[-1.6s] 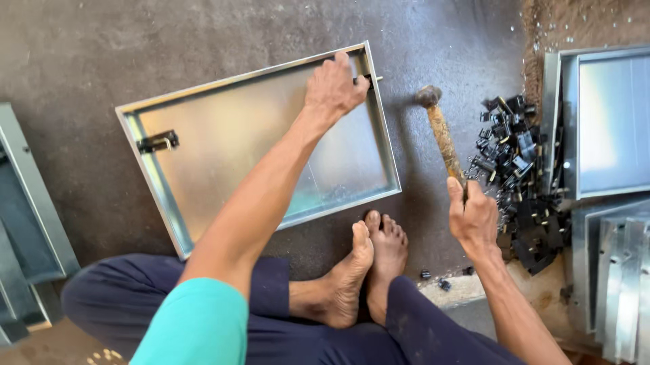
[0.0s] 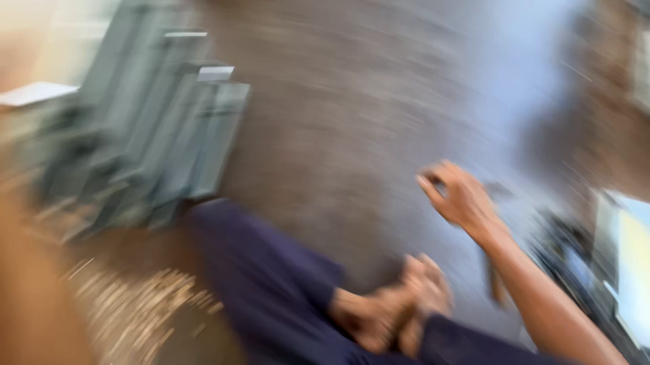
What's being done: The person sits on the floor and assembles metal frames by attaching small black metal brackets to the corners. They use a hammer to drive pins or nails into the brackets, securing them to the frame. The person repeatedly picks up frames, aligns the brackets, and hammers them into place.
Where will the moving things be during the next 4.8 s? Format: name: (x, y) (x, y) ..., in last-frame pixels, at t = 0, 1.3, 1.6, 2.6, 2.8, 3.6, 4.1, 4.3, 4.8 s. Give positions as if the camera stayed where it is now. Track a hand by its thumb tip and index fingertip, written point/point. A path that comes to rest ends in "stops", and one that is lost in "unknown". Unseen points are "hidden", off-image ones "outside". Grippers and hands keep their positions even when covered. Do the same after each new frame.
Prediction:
shallow sheet-metal tray frame: hidden (438, 166) (444, 159) (444, 159) (444, 159) (349, 150) (335, 157) (328, 154) (328, 154)
wooden-handled hammer: (495, 259) (495, 259) (495, 259) (495, 259) (495, 259) (495, 259) (495, 259) (477, 228) (458, 239)
black latch bracket with brass pin: hidden hidden hidden (394, 190) (390, 194) (408, 199) (419, 198) stops
left hand: (385, 143)/(391, 100) (301, 133)/(299, 105) (432, 248)/(437, 235) (383, 207)/(387, 185) (381, 196)/(389, 182) (395, 204)/(399, 192) (403, 204)/(406, 193) (406, 207)/(406, 196) (406, 205)/(405, 199)
right hand: (422, 182)/(423, 178) (542, 312)/(558, 300) (570, 337)/(575, 322) (508, 267)/(504, 268) (475, 245)/(473, 247) (411, 207)/(418, 216) (426, 209)/(432, 210) (465, 246)/(485, 248) (453, 276)/(448, 283)

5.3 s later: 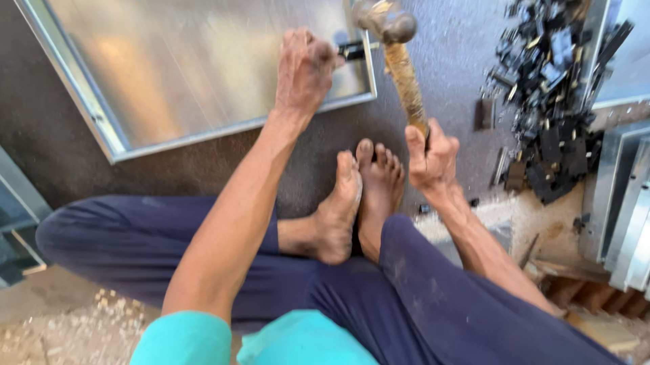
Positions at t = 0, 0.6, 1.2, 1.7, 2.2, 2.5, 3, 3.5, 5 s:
wooden-handled hammer: (408, 91) (635, 113) (553, 119) (500, 80) (421, 87) (509, 151) (513, 180) (447, 125) (493, 133)
black latch bracket with brass pin: (351, 51) (360, 35) stops
thin steel punch: (500, 166) (500, 166) (375, 17) (354, 26) (352, 35) (398, 60) (425, 197) stops
thick steel cylinder punch: (486, 113) (486, 113) (486, 113) (486, 113) (486, 113) (487, 89) (489, 52) (360, 30) (409, 131)
left hand: (340, 60)/(329, 61) (480, 157)/(498, 153) (387, 32)/(400, 14) (351, 35)/(356, 19) (342, 43)/(351, 28) (399, 65)/(405, 53) (470, 62)/(483, 50) (352, 32)/(360, 12) (361, 104)/(335, 48)
right hand: (406, 126)/(415, 134) (591, 165)/(554, 178) (521, 171)/(508, 177) (488, 152)/(469, 157) (438, 136)/(442, 148) (507, 193)/(495, 211) (498, 215)/(483, 231) (455, 162)/(448, 176) (492, 96)/(500, 84)

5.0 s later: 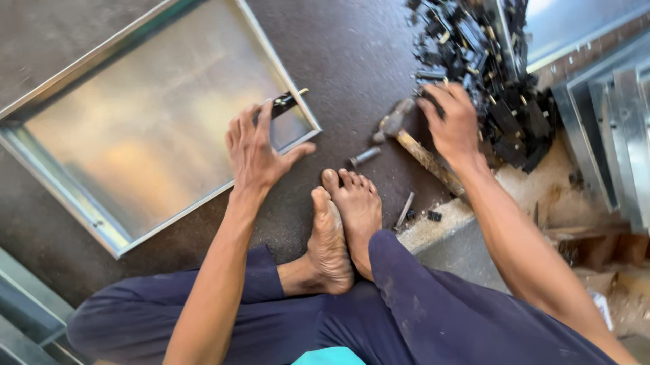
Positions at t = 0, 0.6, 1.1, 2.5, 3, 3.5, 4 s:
shallow sheet-metal tray frame: (157, 120) (161, 127) (151, 128) (163, 127) (162, 135) (165, 124) (161, 114)
wooden-handled hammer: (425, 157) (425, 157) (425, 157) (343, 119) (360, 112) (462, 110) (469, 103)
left hand: (307, 146)/(266, 107) (277, 158)/(260, 153) (267, 141)/(254, 135) (282, 140)/(274, 137) (265, 84)/(254, 89) (263, 73)/(253, 69) (262, 63)/(255, 55)
right hand: (425, 107)/(428, 94) (379, 130)/(391, 114) (339, 133)/(352, 102) (362, 169)/(371, 184) (370, 172)/(374, 181) (379, 163)/(379, 168) (386, 153)/(377, 155)

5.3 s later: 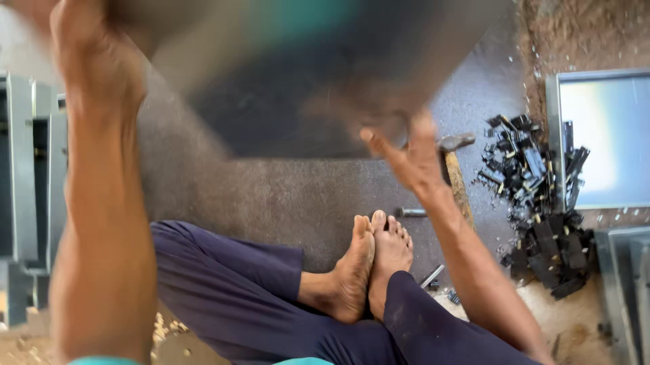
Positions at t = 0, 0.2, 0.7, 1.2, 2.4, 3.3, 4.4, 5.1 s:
shallow sheet-metal tray frame: (305, 66) (249, 94) (269, 126) stops
wooden-handled hammer: (457, 185) (457, 185) (457, 185) (457, 185) (457, 185) (457, 185) (462, 172) (393, 137)
black latch bracket with brass pin: hidden hidden hidden (400, 142) (336, 110) (353, 95) (361, 100) (359, 106)
right hand: (358, 141)/(379, 106) (362, 149)/(375, 129) (507, 133)/(526, 109) (425, 140)/(428, 131) (495, 193)/(500, 191) (366, 110)/(373, 105) (459, 203)/(465, 208) (395, 159)/(400, 174)

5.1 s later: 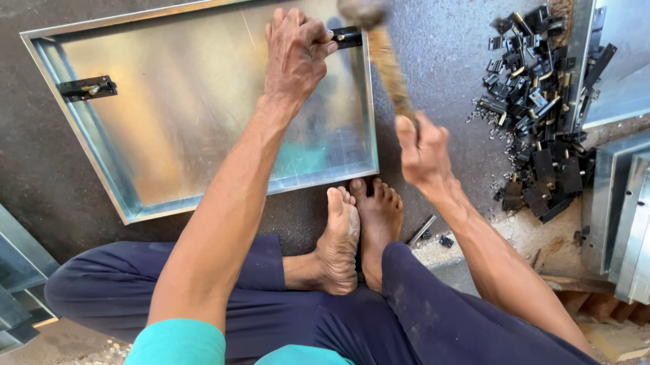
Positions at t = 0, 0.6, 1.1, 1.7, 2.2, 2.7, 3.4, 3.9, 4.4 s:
wooden-handled hammer: (390, 73) (531, 97) (499, 101) (467, 107) (644, 97) (424, 62) (553, 129) (448, 116) (438, 119)
black latch bracket with brass pin: (345, 38) (353, 26) stops
thin steel punch: (421, 230) (424, 225) (426, 221) outside outside outside (476, 118) stops
thick steel cylinder punch: (478, 220) (478, 220) (478, 220) (478, 220) (478, 220) (478, 220) (486, 209) outside outside
left hand: (331, 46)/(322, 43) (415, 202)/(426, 200) (417, 216)/(430, 217) (351, 1)/outside (353, 7)/outside outside (476, 215)/(479, 212) (358, 5)/outside outside
right hand: (400, 115)/(403, 130) (533, 134)/(508, 156) (499, 150)/(484, 171) (472, 154)/(461, 175) (575, 128)/(523, 125) (452, 118)/(450, 141) (543, 178)/(517, 197) (453, 164)/(442, 183) (446, 163)/(435, 186)

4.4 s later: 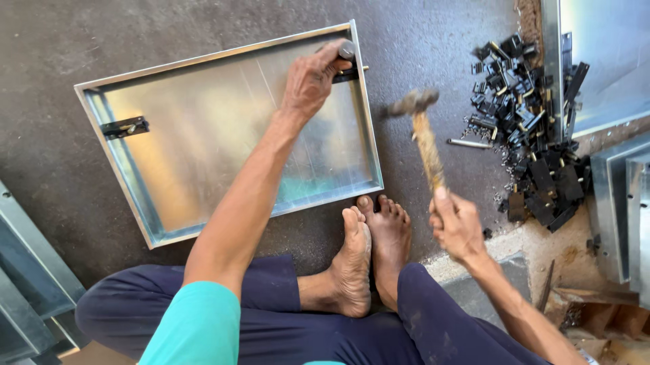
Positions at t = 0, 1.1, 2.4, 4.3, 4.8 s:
shallow sheet-metal tray frame: (236, 134) (236, 134) (217, 118) hidden hidden
wooden-handled hammer: (429, 154) (432, 190) hidden (391, 120) (386, 124)
thick steel cylinder punch: (346, 52) (363, 78) (431, 160) stops
left hand: (348, 61)/(350, 41) (363, 82)/(366, 66) (254, 109)/(234, 126) unknown
right hand: (438, 192)/(431, 214) (438, 214)/(441, 225) (334, 98)/(340, 88) (400, 170)/(405, 186) (393, 173)/(400, 188)

